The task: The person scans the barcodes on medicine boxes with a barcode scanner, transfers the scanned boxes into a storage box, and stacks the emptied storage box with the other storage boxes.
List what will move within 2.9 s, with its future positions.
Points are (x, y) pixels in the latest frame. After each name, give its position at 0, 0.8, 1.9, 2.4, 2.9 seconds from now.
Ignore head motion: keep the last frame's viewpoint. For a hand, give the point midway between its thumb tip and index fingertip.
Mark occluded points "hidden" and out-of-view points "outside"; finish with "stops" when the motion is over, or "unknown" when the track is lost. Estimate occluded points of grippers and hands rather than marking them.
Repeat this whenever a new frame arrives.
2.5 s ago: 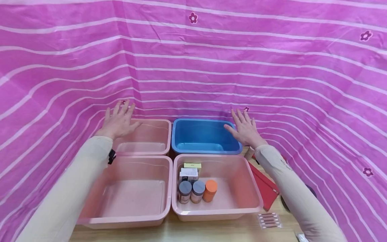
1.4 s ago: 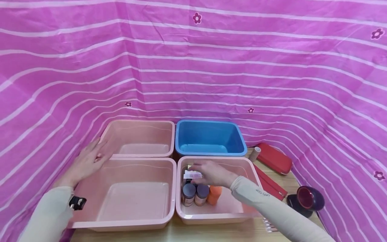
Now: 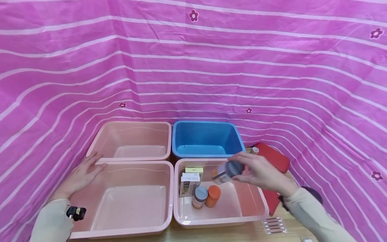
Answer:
dark gray-capped medicine bottle: (227, 172) (287, 193) (276, 168) (221, 133) (191, 136)
right hand: (229, 171) (287, 189) (277, 165) (220, 129) (189, 133)

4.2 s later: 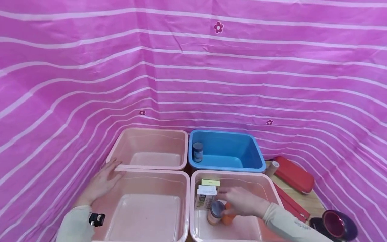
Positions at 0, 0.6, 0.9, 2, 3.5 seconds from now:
gray-capped medicine bottle: (215, 212) (216, 212) (241, 188) (316, 219) (222, 146)

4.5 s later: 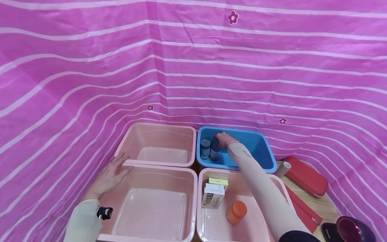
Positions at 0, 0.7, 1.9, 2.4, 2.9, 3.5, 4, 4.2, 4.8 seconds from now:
orange medicine bottle: (236, 212) (236, 212) (237, 203) (291, 182) (340, 216) (337, 223) (323, 195) (304, 175) (245, 145)

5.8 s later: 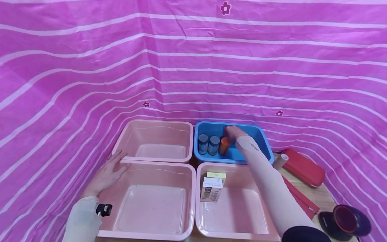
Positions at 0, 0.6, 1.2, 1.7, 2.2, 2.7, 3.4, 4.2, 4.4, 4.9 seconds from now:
white medicine box with green and black print: (211, 192) (211, 192) (211, 192) (212, 191) (276, 173) (322, 205) (327, 212) (324, 198) (310, 176) (234, 141)
right hand: (226, 140) (222, 157) (211, 191) (213, 192) (287, 176) (337, 206) (338, 214) (335, 199) (320, 178) (222, 132)

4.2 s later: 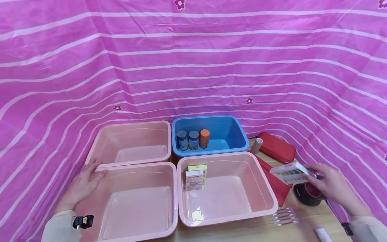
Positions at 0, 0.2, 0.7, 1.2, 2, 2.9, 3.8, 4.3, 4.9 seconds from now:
white medicine box with green and black print: (291, 173) (275, 156) (188, 131) (150, 133) (157, 154) stops
white medicine box with small text: (194, 180) (194, 180) (194, 180) (194, 180) (194, 180) (194, 180) (193, 185) (246, 157) (296, 180)
right hand: (303, 173) (286, 156) (193, 126) (141, 125) (154, 128) (186, 183) (192, 181) (257, 154) (303, 176)

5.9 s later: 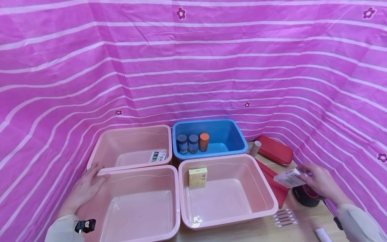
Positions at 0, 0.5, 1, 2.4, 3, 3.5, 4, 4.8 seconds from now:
white medicine box with small text: (291, 179) (248, 139) (165, 134) (152, 148) stops
yellow medicine box: (198, 178) (198, 178) (198, 178) (198, 178) (198, 178) (201, 181) (223, 173) (293, 178)
right hand: (297, 174) (251, 135) (162, 126) (180, 162) (198, 176) (200, 180) (224, 167) (299, 174)

